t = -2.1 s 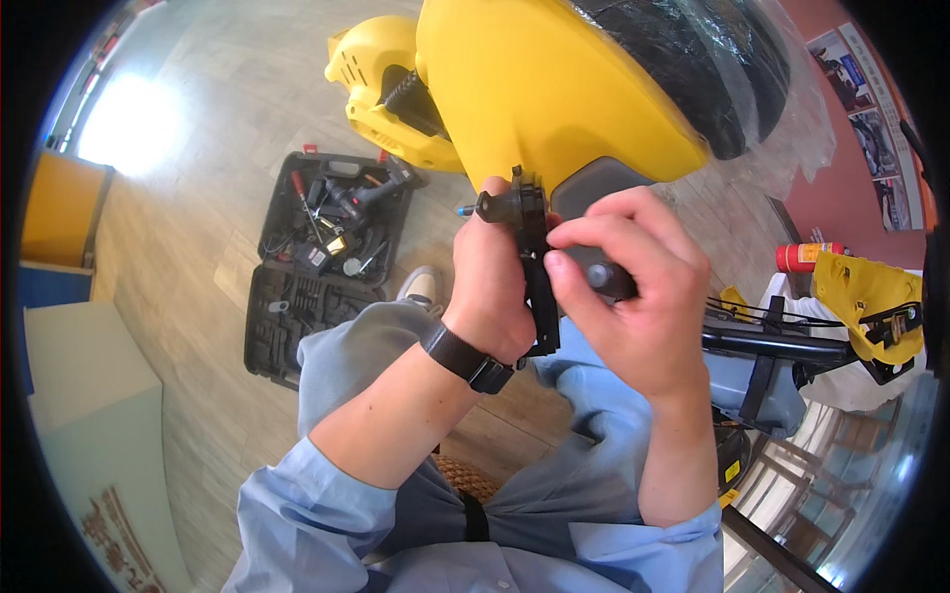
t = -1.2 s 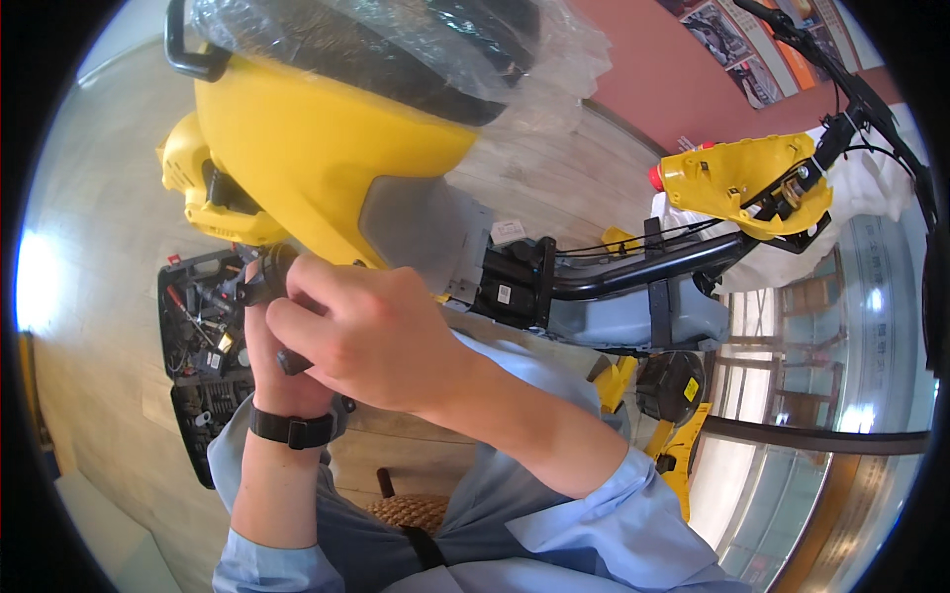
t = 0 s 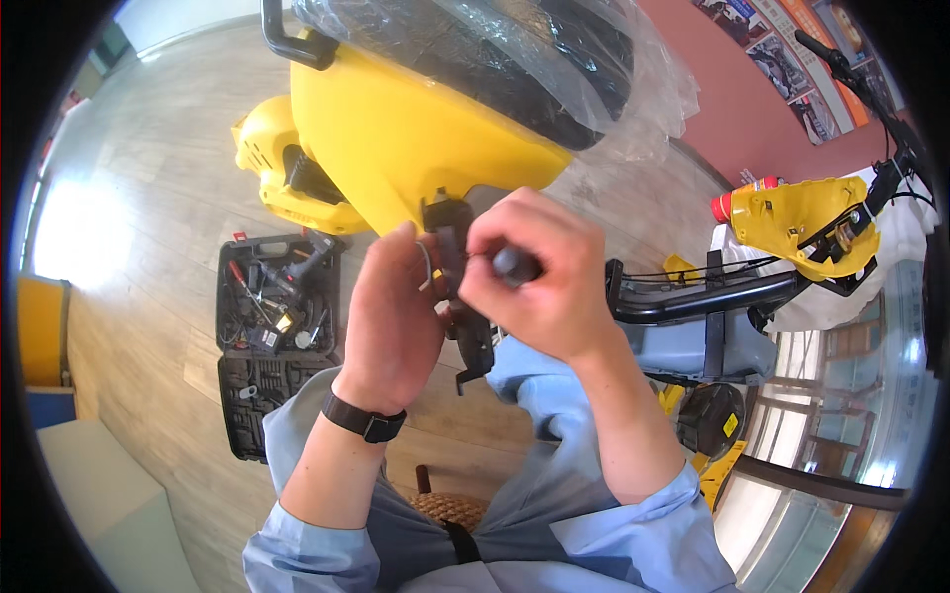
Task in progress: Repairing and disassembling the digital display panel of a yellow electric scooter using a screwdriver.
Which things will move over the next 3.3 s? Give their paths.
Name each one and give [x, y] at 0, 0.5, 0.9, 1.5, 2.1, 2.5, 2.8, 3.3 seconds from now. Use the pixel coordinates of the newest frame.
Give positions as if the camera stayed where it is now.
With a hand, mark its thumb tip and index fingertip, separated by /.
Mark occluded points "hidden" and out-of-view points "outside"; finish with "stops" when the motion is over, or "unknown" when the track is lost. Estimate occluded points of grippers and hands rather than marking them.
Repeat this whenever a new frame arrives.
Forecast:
black digital display panel: [459, 294] [444, 296] [432, 325] [425, 349] [415, 213] [431, 297] [455, 303] [426, 252]
black-handled screwdriver: [514, 265] [505, 273] [475, 261] [451, 259] [446, 256] [488, 263] [505, 255] hidden
left hand: [391, 227]/[449, 231] [409, 222]/[454, 228] [396, 231]/[446, 229] [378, 229]/[424, 211] [400, 232]/[451, 215] [404, 228]/[447, 225] [421, 222]/[445, 230] [367, 199]/[434, 190]
right hand: [471, 266]/[485, 246] [452, 255]/[462, 243] [443, 269]/[449, 255] [436, 270]/[447, 246] [439, 258]/[458, 241] [452, 252]/[454, 234] [465, 241]/[471, 235] [471, 271]/[478, 272]

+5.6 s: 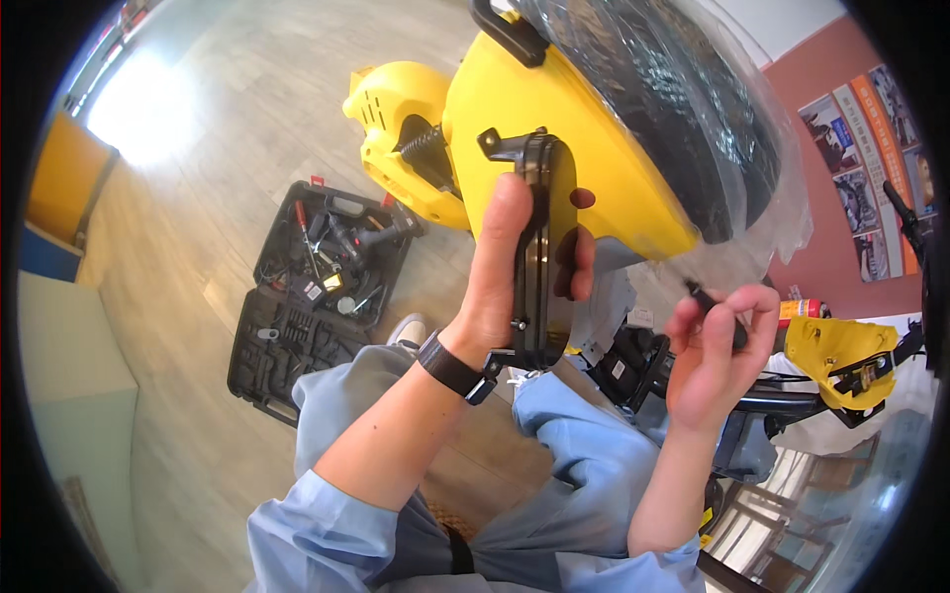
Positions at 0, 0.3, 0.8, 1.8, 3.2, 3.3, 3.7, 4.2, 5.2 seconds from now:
black digital display panel: [531, 249] [573, 267] [581, 267] [576, 268] [560, 260] [565, 263] [563, 262] [563, 263] [570, 267]
black-handled screwdriver: [704, 301] [664, 365] [663, 355] [654, 352] [641, 346] stops
tinted oval display cover: [558, 249] [598, 269] [596, 270] [588, 272] [571, 262] [575, 266] [574, 265] [575, 266] [581, 269]
small silver screw: [521, 325] [560, 336] [565, 333] [557, 336] [541, 323] [546, 326] [542, 327] [545, 328] [552, 331]
left hand: [480, 167]/[583, 208] [568, 179]/[616, 226] [584, 179]/[614, 227] [600, 191]/[584, 230] [574, 170]/[578, 228] [576, 170]/[579, 224] [576, 173]/[577, 224] [577, 174]/[579, 229] [588, 181]/[579, 241]
right hand: [722, 297]/[731, 295] [675, 357]/[703, 353] [679, 344]/[704, 342] [707, 366]/[718, 315] [719, 358]/[689, 307] [710, 357]/[695, 304] [699, 343]/[699, 303] [726, 346]/[695, 292] [717, 333]/[701, 291]

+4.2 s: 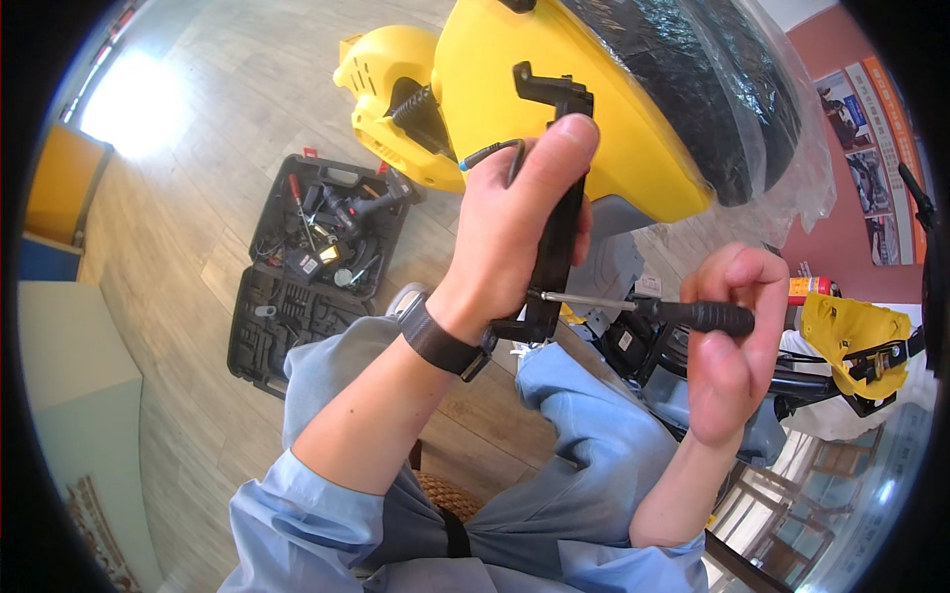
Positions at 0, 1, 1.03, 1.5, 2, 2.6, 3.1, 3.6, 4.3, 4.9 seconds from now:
black digital display panel: [560, 219] [567, 223] [569, 223] [565, 222] [560, 220] [555, 209] [548, 207] [560, 218] [585, 239] [583, 206]
black-handled screwdriver: [658, 310] [654, 314] [655, 314] [656, 309] [655, 311] [651, 309] [648, 310] [654, 316] [713, 326] [637, 364]
tinted oval display cover: [573, 222] [581, 226] [582, 226] [578, 224] [574, 223] [568, 211] [562, 209] [572, 221] [600, 240] [609, 250]
right hand: [752, 321]/[714, 256] [740, 306]/[718, 256] [739, 303]/[722, 256] [718, 314]/[727, 251] [707, 322]/[722, 261] [713, 314]/[723, 254] [702, 325]/[729, 265] [710, 318]/[741, 275] [673, 304]/[689, 290] [595, 323]/[607, 306]

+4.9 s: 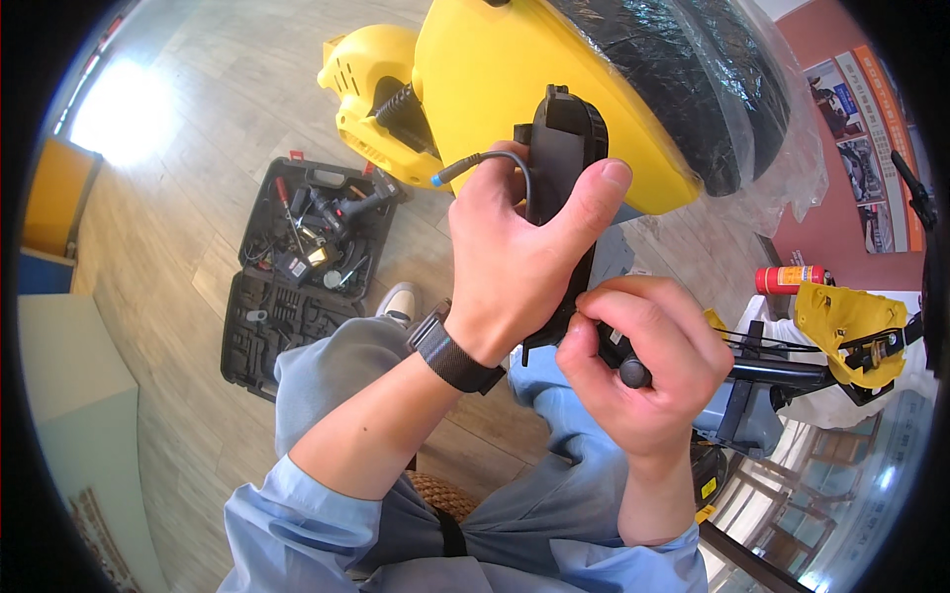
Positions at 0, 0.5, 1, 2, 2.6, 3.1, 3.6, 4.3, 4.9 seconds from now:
black digital display panel: [564, 200] [566, 216] [570, 239] [572, 241] [568, 247] hidden hidden hidden [515, 228]
black-handled screwdriver: [623, 360] [617, 362] [615, 364] [626, 353] [638, 348] [394, 307] [332, 295] [352, 254] [607, 322]
tinted oval display cover: [592, 245] [589, 246] [585, 245] [586, 243] [582, 251] hidden hidden hidden [537, 229]
left hand: [613, 165]/[560, 190] [606, 170]/[567, 204] [593, 158]/[567, 207] [592, 157]/[578, 210] [585, 166]/[583, 210] [524, 100]/[589, 171] [449, 112]/[508, 168] [313, 96]/[401, 108] [477, 114]/[548, 155]
right hand: [580, 319]/[590, 302] [571, 325]/[580, 311] [572, 323]/[584, 312] [570, 322]/[584, 306] [582, 314]/[600, 304] [573, 247]/[574, 263] [328, 304]/[332, 299] [335, 264]/[344, 266] [532, 347]/[566, 244]

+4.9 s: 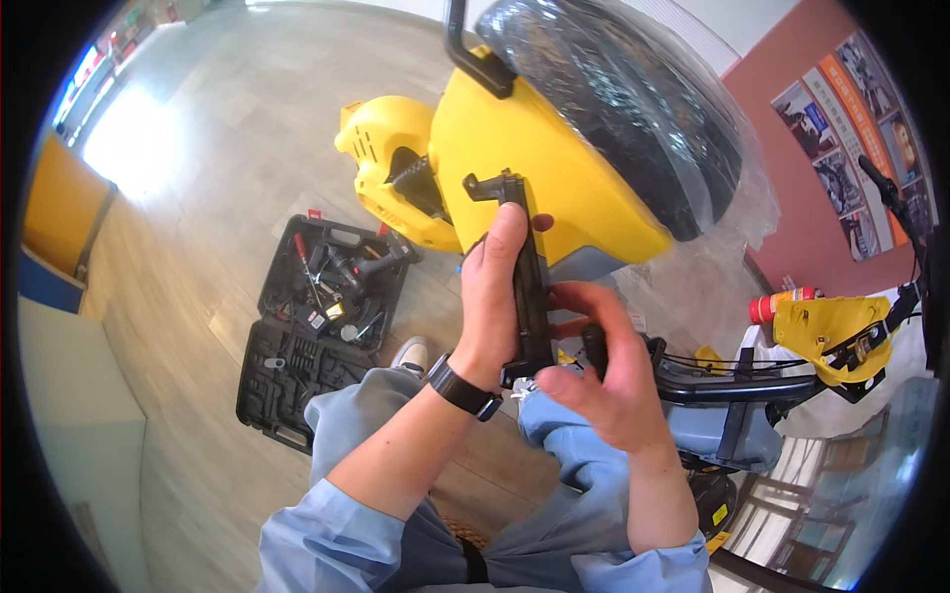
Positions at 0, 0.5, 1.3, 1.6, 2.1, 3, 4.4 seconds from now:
black digital display panel: [522, 282] [568, 284] [503, 261] [498, 260] [486, 254] [519, 249] [584, 232]
black-handled screwdriver: [595, 347] [661, 339] hidden hidden [605, 397] [596, 379] hidden
tinted oval display cover: [539, 282] [608, 266] [630, 252] [616, 253] [637, 263] [653, 256] [650, 238]
left hand: [493, 197]/[545, 222] [530, 213]/[594, 222] [413, 189]/[569, 185] [422, 187]/[550, 177] [410, 190]/[535, 175] [527, 252]/[528, 189] [625, 274]/[536, 197]
right hand: [540, 367]/[561, 292] [613, 351]/[625, 289] [669, 354]/[627, 270] [655, 355]/[610, 273] [648, 359]/[615, 258] [685, 349]/[611, 239] [611, 326]/[615, 246]

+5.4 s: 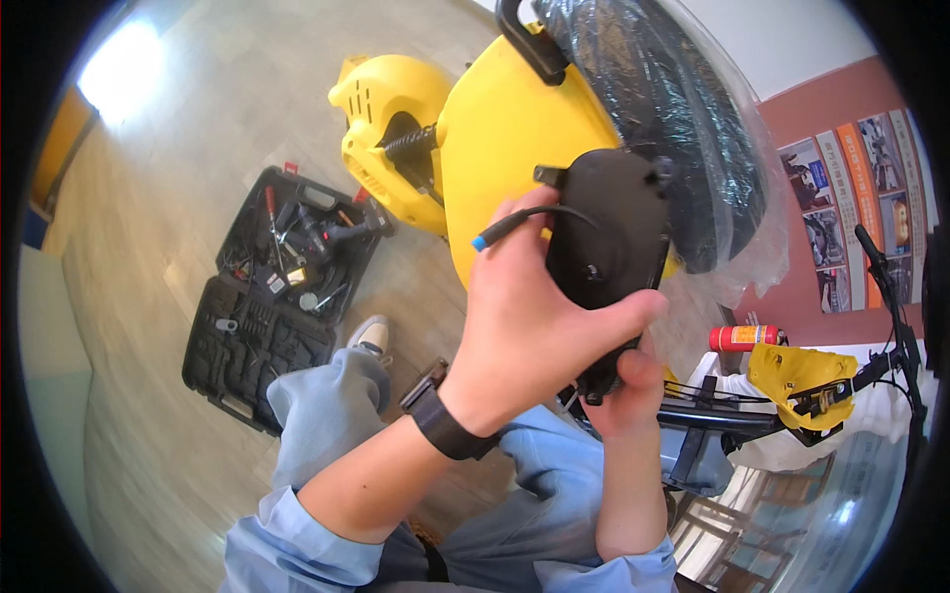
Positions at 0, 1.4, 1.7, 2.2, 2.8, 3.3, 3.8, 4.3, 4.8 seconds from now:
black digital display panel: [609, 259] [589, 275] [599, 284] [599, 292] [605, 294] [585, 265] [565, 311] [552, 290] [560, 311]
black-handled screwdriver: hidden [627, 389] [624, 390] [622, 390] [625, 385] [637, 393] [619, 438] hidden hidden
tinted oval display cover: hidden [552, 446] [552, 445] [549, 443] [556, 445] [560, 455] [530, 493] [597, 449] [650, 384]
left hand: [640, 296]/[572, 214] [622, 339]/[604, 227] [625, 359]/[608, 233] [617, 369]/[619, 252] [628, 363]/[598, 239] [588, 255]/[595, 220] [488, 205]/[631, 265] [491, 186]/[627, 246] [537, 210]/[627, 279]
right hand: [624, 356]/[597, 288] [582, 379]/[603, 306] [577, 380]/[609, 299] [576, 385]/[606, 300] [582, 379]/[600, 308] [591, 387]/[608, 311] [563, 429]/[578, 422] [637, 364]/[618, 365] [661, 316]/[616, 305]

